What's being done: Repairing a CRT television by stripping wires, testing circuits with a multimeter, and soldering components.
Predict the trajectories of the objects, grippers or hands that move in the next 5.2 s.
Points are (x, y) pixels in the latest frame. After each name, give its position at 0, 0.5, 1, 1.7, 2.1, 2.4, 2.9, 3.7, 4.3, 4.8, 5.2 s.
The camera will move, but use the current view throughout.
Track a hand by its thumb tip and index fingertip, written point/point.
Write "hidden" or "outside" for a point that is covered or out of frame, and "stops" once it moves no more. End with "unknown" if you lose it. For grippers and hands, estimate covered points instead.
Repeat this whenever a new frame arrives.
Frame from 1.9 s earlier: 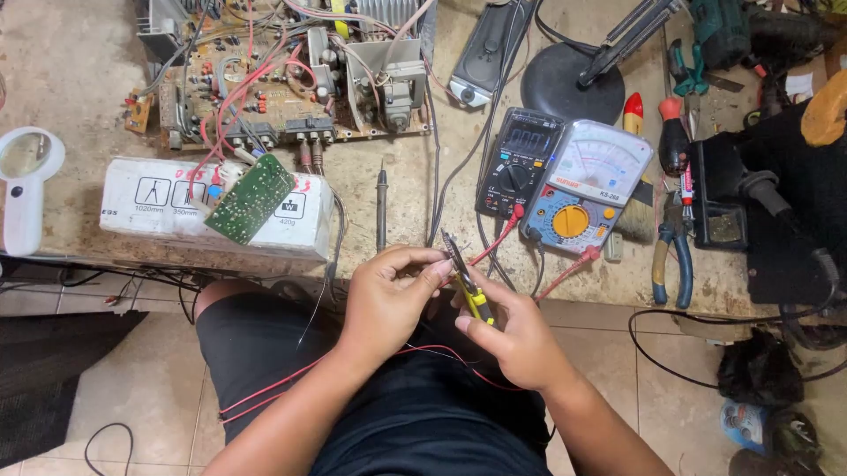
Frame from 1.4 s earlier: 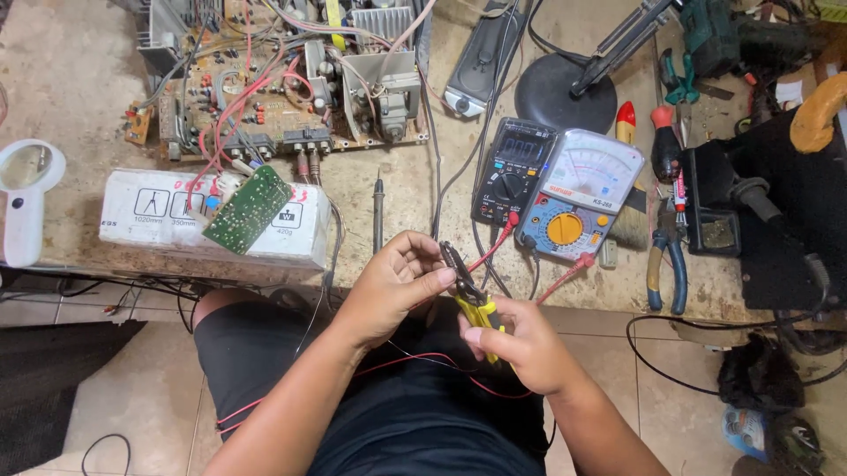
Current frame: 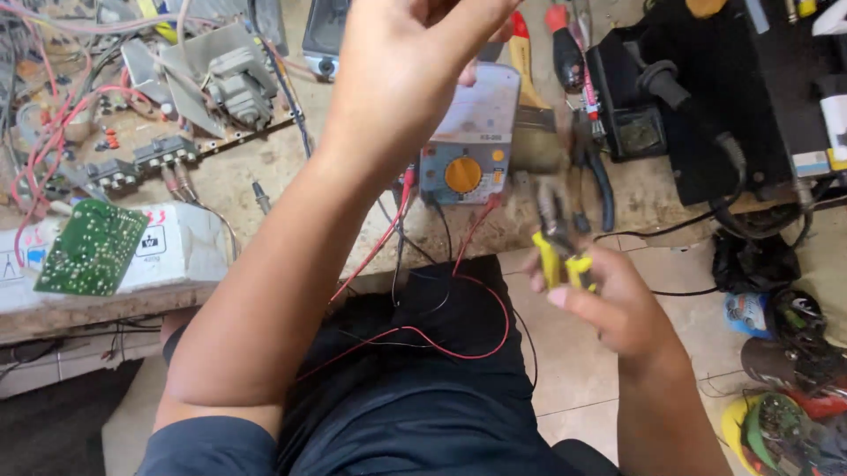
yellow-handled wire stripper: (561, 251) (421, 313) (574, 177) (411, 269) (394, 271) (403, 267) (399, 270) (396, 273) (393, 274) (397, 274) (403, 270)
short thin wire piece: (477, 78) (327, 197) (319, 233) (313, 241) (309, 229) (330, 226) (322, 232) (328, 234) stops
left hand: outside/(492, 23) (316, 210)/(324, 192) (317, 249)/(318, 218) (309, 250)/(311, 231) (308, 232)/(313, 229) (329, 231)/(332, 223) (312, 231)/(321, 226) (318, 238)/(326, 227) (321, 236)/(326, 226) (322, 236)/(327, 227) (325, 239)/(330, 234)
right hand: (553, 295)/(531, 264) (439, 345)/(424, 279) (558, 227)/(564, 156) (402, 298)/(389, 310) (379, 293)/(372, 305) (395, 289)/(391, 307) (387, 293)/(379, 311) (381, 303)/(375, 312) (372, 303)/(376, 314) (378, 302)/(385, 316) (384, 293)/(381, 262)

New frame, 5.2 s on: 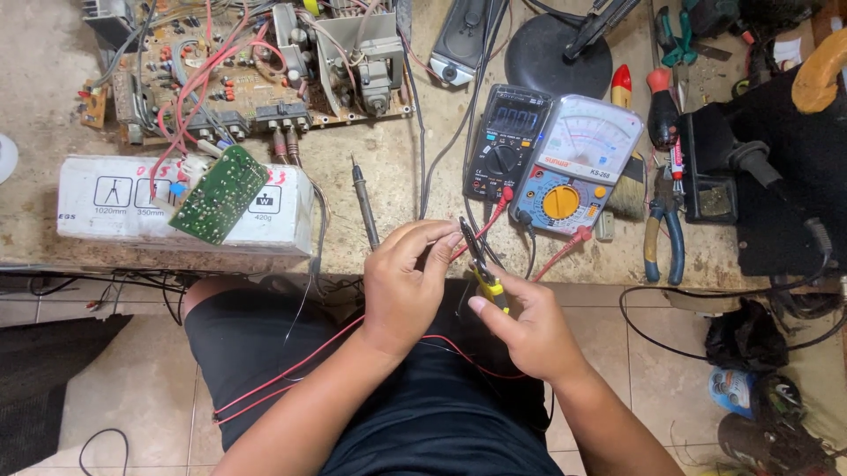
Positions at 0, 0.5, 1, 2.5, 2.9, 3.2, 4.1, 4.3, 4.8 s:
yellow-handled wire stripper: (487, 279) (509, 289) (706, 214) (663, 213) stops
short thin wire piece: (459, 231) (470, 244) (446, 244) (151, 389) (216, 369) (316, 327) (396, 213) (410, 222) (421, 210)
piece of solder wire: (296, 317) (296, 317) (296, 317) (296, 302) (288, 379) (322, 337) (428, 207) (422, 195) (444, 225)
left hand: (454, 234)/(457, 230) (464, 240)/(467, 243) (441, 245)/(440, 242) (153, 389)/(155, 385) (216, 377)/(219, 371) (312, 333)/(311, 327) (385, 217)/(387, 219) (406, 228)/(405, 231) (412, 210)/(416, 207)
right hand: (473, 298)/(473, 267) (491, 314)/(498, 265) (665, 225)/(743, 207) (270, 345)/(262, 339) (300, 381)/(306, 383) (305, 390)/(333, 390) (461, 201)/(451, 184) (424, 215)/(419, 203) (463, 223)/(445, 187)

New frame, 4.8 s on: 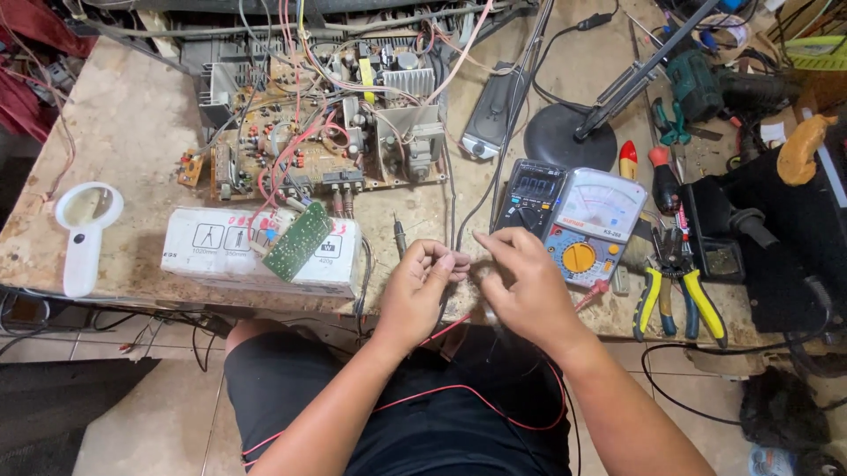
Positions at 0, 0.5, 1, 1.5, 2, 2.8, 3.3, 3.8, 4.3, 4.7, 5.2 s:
soldering iron: (777, 251) (777, 251) (777, 251) (777, 251) (777, 251) (777, 251) (777, 251) (698, 316) (577, 292) stops
short thin wire piece: (454, 258) (458, 245) (435, 245) (447, 260) (458, 278) (459, 278) (456, 277) (465, 260) (469, 247) (475, 249) (478, 250)
piece of solder wire: (474, 271) (476, 324) (441, 273) (447, 271) (470, 281) hidden hidden (436, 216) (436, 216) (436, 216) hidden
left hand: (447, 257)/(450, 255) (451, 245)/(453, 243) (431, 248)/(430, 246) (444, 260)/(444, 255) (449, 281)/(455, 279) (455, 281)/(456, 281) (452, 281)/(453, 277) (461, 263)/(460, 267) (462, 252)/(463, 251) (466, 256)/(468, 257) (471, 256)/(470, 257)
right hand: (491, 270)/(476, 238) (477, 315)/(471, 299) (448, 267)/(461, 280) (454, 277)/(459, 252) (481, 295)/(487, 269) (751, 263)/(755, 266) (815, 302)/(806, 294) (688, 319)/(706, 307) (590, 294)/(595, 291) (582, 290)/(587, 288) (578, 293)/(581, 287)

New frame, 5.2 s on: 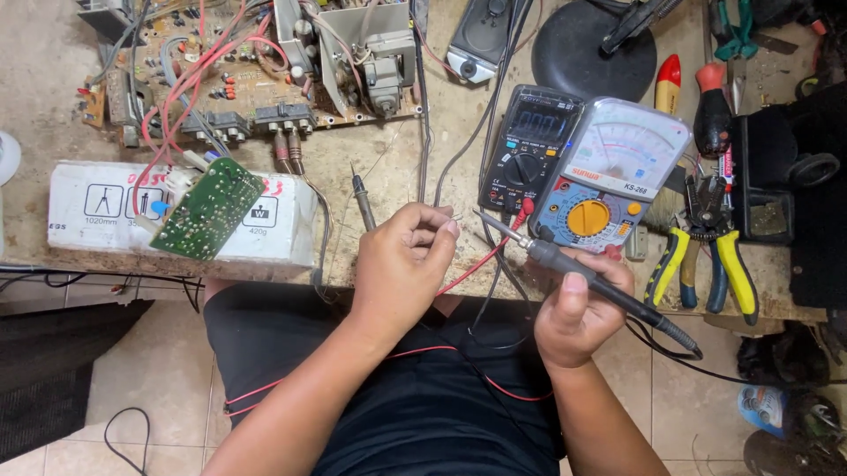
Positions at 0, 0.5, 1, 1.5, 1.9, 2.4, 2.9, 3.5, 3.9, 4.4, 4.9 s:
soldering iron: (577, 271) (567, 270) (563, 270) (562, 270) (562, 270) (562, 270) (788, 304) outside (570, 305) (542, 309) (529, 314)
short thin wire piece: (457, 219) (455, 220) (452, 219) (452, 218) (451, 220) (452, 219) (454, 235) (444, 246) (484, 285) (491, 298) (475, 303)
left hand: (446, 228)/(446, 228) (442, 229)/(444, 227) (442, 229)/(444, 227) (441, 228)/(443, 226) (441, 229)/(443, 227) (441, 228)/(443, 226) (446, 238)/(446, 241) (440, 251)/(440, 251) (477, 292)/(475, 284) (496, 302)/(492, 285) (468, 296)/(473, 294)
right hand: (582, 274)/(586, 263) (568, 274)/(573, 262) (563, 276)/(571, 262) (562, 274)/(570, 261) (562, 273)/(570, 262) (562, 274)/(570, 261) (790, 320)/(805, 303) outside (511, 304)/(520, 310) (487, 297)/(506, 311) (475, 315)/(501, 318)

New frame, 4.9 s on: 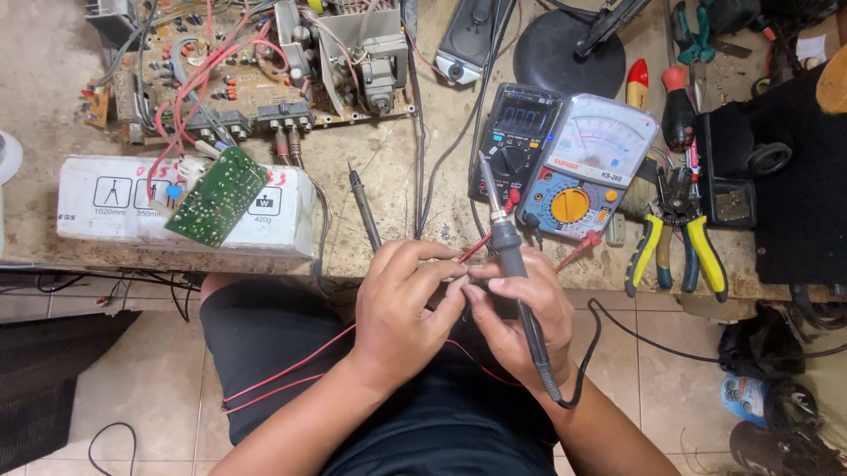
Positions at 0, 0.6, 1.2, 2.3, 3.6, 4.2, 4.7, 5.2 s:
soldering iron: (515, 271) (517, 261) (574, 250) (554, 258) (543, 256) (550, 256) (556, 257) (550, 262)
short thin wire piece: (466, 276) (466, 276) (439, 224) (443, 216) (437, 219) (436, 223) (441, 228) (442, 227)
left hand: (459, 272)/(464, 268) (464, 281)/(461, 276) (432, 230)/(432, 228) (431, 224)/(433, 219) (430, 226)/(425, 220) (427, 235)/(429, 229) (434, 239)/(431, 236) (439, 236)/(434, 233)
right hand: (467, 288)/(490, 287) (474, 277)/(495, 275) (581, 255)/(566, 227) (560, 256)/(548, 241) (543, 259)/(533, 239) (551, 258)/(541, 240) (557, 260)/(548, 242) (547, 265)/(540, 250)

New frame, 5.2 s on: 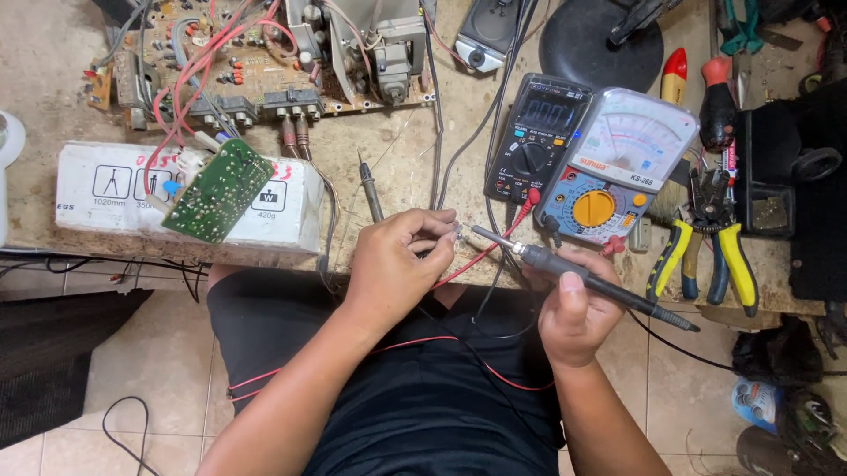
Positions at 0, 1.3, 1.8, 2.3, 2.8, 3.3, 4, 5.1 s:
soldering iron: (570, 271) (563, 268) (563, 268) (584, 263) (593, 280) (366, 252) (322, 281) (319, 180)
short thin wire piece: (457, 230) (454, 229) (454, 228) (452, 224) (308, 311) (183, 297) (268, 315) hidden
left hand: (453, 239)/(448, 236) (447, 239)/(446, 233) (449, 239)/(447, 233) (443, 232)/(441, 227) (299, 318)/(301, 313) (167, 304)/(170, 295) (268, 326)/(263, 311) (155, 224)/(164, 223)
right hand: (567, 274)/(560, 257) (562, 271)/(555, 255) (561, 270)/(554, 254) (590, 266)/(577, 246) (600, 292)/(600, 257) (345, 280)/(338, 252) (286, 318)/(285, 302) (311, 203)/(300, 155)

